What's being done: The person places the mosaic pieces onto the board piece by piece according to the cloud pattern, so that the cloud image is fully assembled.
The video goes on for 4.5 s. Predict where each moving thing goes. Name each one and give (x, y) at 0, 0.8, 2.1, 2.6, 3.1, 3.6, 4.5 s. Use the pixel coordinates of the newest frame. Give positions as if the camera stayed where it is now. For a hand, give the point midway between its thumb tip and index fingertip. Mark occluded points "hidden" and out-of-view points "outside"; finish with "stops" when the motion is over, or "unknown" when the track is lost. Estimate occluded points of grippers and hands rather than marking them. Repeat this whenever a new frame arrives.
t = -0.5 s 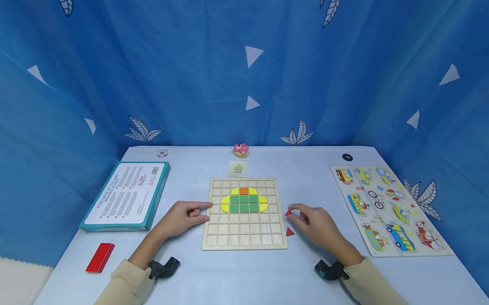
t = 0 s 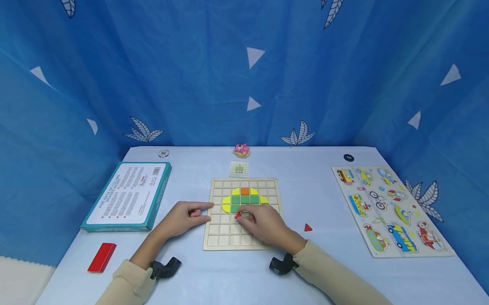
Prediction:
red triangle mosaic piece: (308, 228) (308, 228) (307, 227) (306, 227) (303, 225) (269, 220) (244, 219)
right hand: (236, 220) (232, 220) (305, 231) (307, 230) (302, 229) (267, 224) (241, 220)

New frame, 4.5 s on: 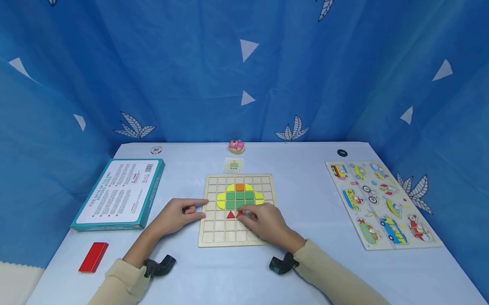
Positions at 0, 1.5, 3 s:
right hand: (236, 217) (286, 230) (282, 225)

